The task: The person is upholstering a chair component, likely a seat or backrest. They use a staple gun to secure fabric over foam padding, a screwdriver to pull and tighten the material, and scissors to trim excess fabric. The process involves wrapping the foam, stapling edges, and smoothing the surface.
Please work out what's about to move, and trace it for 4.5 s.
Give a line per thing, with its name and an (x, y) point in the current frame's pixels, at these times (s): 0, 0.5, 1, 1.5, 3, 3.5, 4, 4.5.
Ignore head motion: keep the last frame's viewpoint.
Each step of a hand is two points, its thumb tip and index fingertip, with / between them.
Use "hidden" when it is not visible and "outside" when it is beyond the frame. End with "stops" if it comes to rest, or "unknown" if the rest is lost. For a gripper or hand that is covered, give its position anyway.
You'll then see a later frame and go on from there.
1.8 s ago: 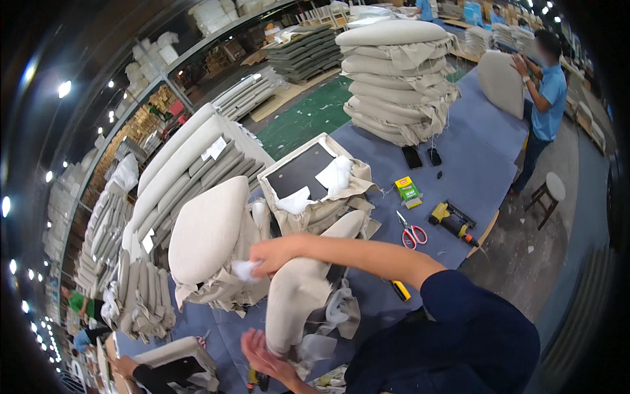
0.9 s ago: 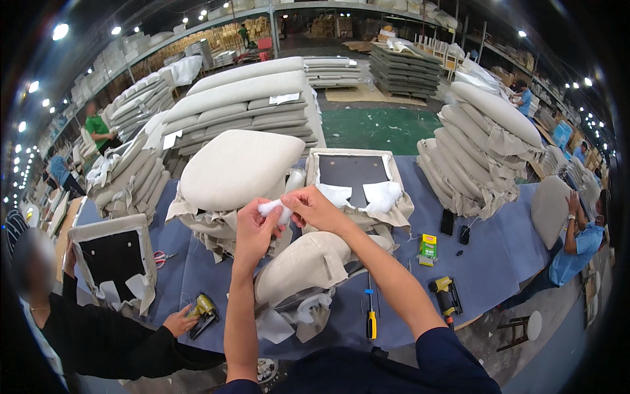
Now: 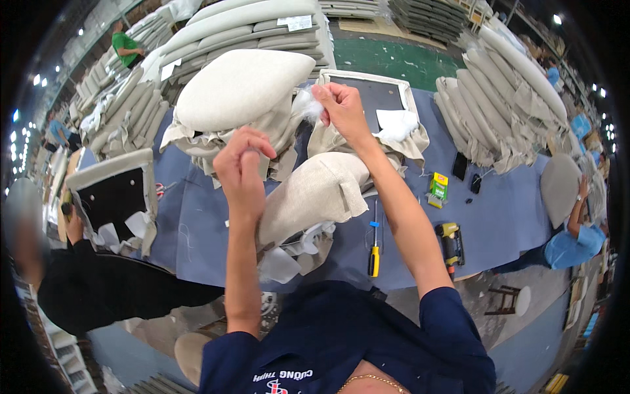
beige fabric-covered seat cushion: (307, 205) (327, 208) (307, 208) (337, 193) (303, 197) (311, 197) (324, 198) (325, 202)
wad of white fiber stuffing: (308, 104) (325, 95) (351, 160) hidden (312, 158) hidden hidden hidden
thin dark metal stuffing rod: (383, 232) (383, 232) (383, 232) (383, 232) (341, 177) (330, 182) (333, 188) (340, 187)
left hand: (263, 153)/(269, 141) (333, 202)/(354, 184) (331, 149)/(326, 145) (297, 165)/(327, 152) (288, 150)/(305, 138) (304, 176)/(319, 163) (318, 181)/(326, 169) (334, 174)/(327, 168)
right hand: (312, 90)/(314, 106) (321, 83)/(318, 80) (360, 162)/(358, 150) (316, 194)/(327, 174) (346, 185)/(351, 185) (331, 187)/(329, 185) (335, 196)/(333, 199) (340, 193)/(338, 189)

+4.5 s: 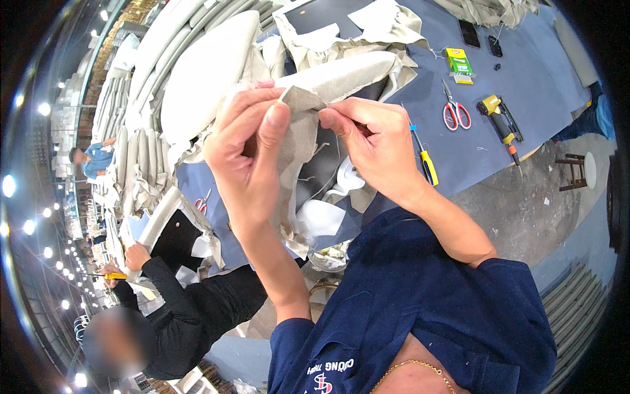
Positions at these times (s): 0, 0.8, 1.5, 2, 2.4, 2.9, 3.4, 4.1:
beige fabric-covered seat cushion: (310, 138) (338, 158) (345, 181) (341, 197) (362, 194) (382, 186) (404, 176) (422, 163)
small tuft of white fiber stuffing: hidden hidden (310, 186) (327, 196) (349, 208) (377, 216) (405, 211) (433, 193)
left hand: (288, 104)/(284, 101) (348, 208)/(317, 133) (391, 237)/(337, 160) (396, 241)/(347, 173) (419, 248)/(370, 180) (447, 243)/(398, 180) (466, 226)/(427, 171) (487, 209)/(454, 153)
right hand: (326, 118)/(322, 115) (375, 184)/(381, 172) (427, 211)/(431, 190) (418, 225)/(433, 205) (448, 229)/(452, 220) (464, 226)/(474, 233) (479, 225)/(481, 206) (491, 216)/(485, 191)

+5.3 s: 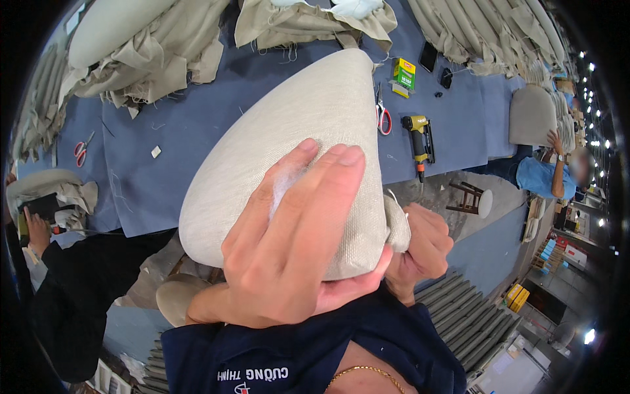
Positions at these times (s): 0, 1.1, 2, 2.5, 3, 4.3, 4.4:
beige fabric-covered seat cushion: (290, 167) (226, 151) (206, 127) (221, 95) (227, 110) (234, 106) (233, 109)
small tuft of white fiber stuffing: (285, 185) (170, 56) (184, 8) outside (241, 50) hidden hidden
thin dark metal stuffing rod: hidden outside outside outside (347, 42) (258, 112) (259, 113)
left hand: (354, 241)/(334, 144) (156, 71)/(160, 24) (239, 121)/(200, 102) (192, 102)/(192, 95) (185, 14)/(192, 42) (167, 67)/(175, 84) (171, 67)/(178, 82)
right hand: (375, 224)/(383, 217) (172, 21)/(186, 32) (188, 4)/(197, 2) outside (239, 49)/(248, 40) (267, 138)/(259, 123) (272, 138)/(263, 123)

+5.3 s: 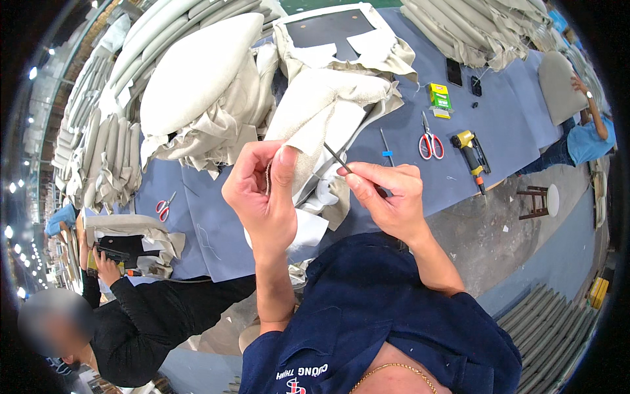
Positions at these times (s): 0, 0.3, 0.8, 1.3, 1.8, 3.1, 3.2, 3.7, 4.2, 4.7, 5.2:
beige fabric-covered seat cushion: (315, 148) (319, 154) (332, 171) (348, 162) (381, 159) (383, 164) (382, 165) (378, 166) (377, 170) (385, 167) (375, 169)
thin dark metal stuffing rod: (344, 164) (350, 172) (382, 192) hidden hidden hidden hidden hidden hidden (427, 214) hidden
left hand: (288, 147)/(287, 151) (313, 163)/(309, 162) (361, 140)/(354, 93) (372, 195)/(390, 132) (396, 199)/(424, 157) (439, 208)/(452, 188) (442, 211)/(454, 191) (426, 208)/(439, 186) (417, 207)/(433, 184) (407, 217)/(427, 188) (404, 226)/(423, 192)
right hand: (349, 179)/(345, 166) (346, 181)/(340, 167) (373, 190)/(369, 183) (370, 210)/(371, 204) (384, 216)/(386, 217) (421, 236)/(422, 234) (422, 243)/(420, 246) (415, 234)/(420, 224) (400, 239)/(404, 231) (406, 242)/(414, 242) (411, 244)/(423, 244)

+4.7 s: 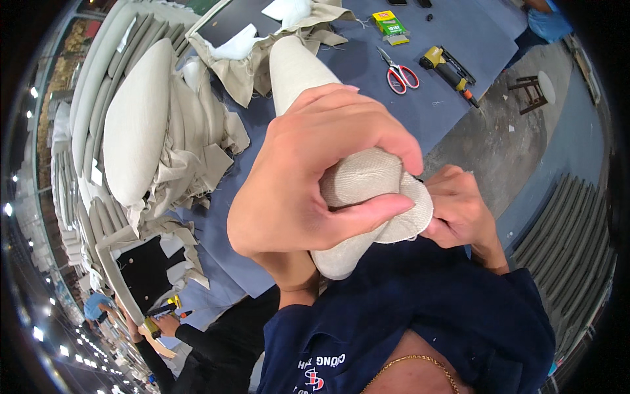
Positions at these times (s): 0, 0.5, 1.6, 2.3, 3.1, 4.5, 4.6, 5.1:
beige fabric-covered seat cushion: (335, 163) (323, 170) (200, 247) (208, 253) (222, 272) (317, 213) (317, 213) (307, 186)
thin dark metal stuffing rod: (419, 179) hidden (256, 223) (229, 248) (286, 243) hidden hidden hidden
left hand: (389, 209)/(399, 170) (388, 223)/(394, 179) (190, 267)/(169, 272) (199, 277)/(184, 282) (263, 303)/(213, 307) (420, 244)/(330, 214) (419, 241)/(331, 213) (391, 221)/(336, 229)
right hand: (405, 223)/(415, 218) (410, 224)/(426, 216) (277, 216)/(263, 209) (244, 247)/(249, 237) (288, 260)/(289, 250) (436, 202)/(420, 194) (435, 199)/(419, 189) (401, 179)/(392, 158)

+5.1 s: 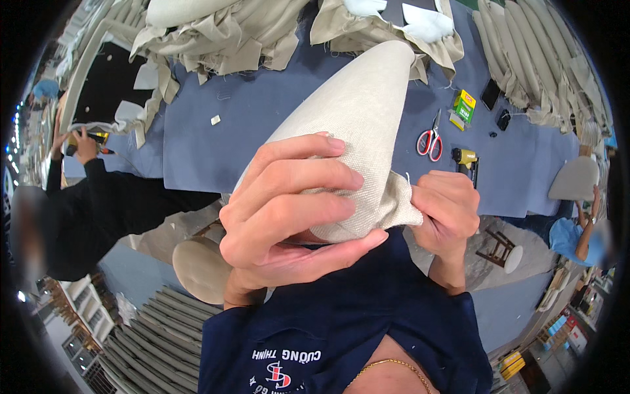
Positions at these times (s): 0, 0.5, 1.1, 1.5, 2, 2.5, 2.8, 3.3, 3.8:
beige fabric-covered seat cushion: (340, 148) (315, 134) (344, 93) (353, 91) (364, 66) (319, 86) (310, 110) (294, 120) (298, 99)
thin dark metal stuffing rod: hidden (406, 164) (400, 113) (383, 105) (358, 122) (368, 132) (368, 139) (367, 151) (366, 166)
left hand: (362, 228)/(344, 199) (350, 143)/(359, 118) outside/(399, 29) outside/(387, 25) outside/(372, 40) (369, 9)/(366, 35) (363, 96)/(380, 48) (352, 113)/(367, 53) (334, 121)/(366, 64)
right hand: (390, 208)/(399, 189) (416, 171)/(417, 171) (403, 128)/(404, 126) (385, 117)/(387, 116) (350, 120)/(351, 125) (356, 130)/(359, 131) (359, 151)/(365, 151) (349, 150)/(354, 146) (342, 156)/(338, 146)

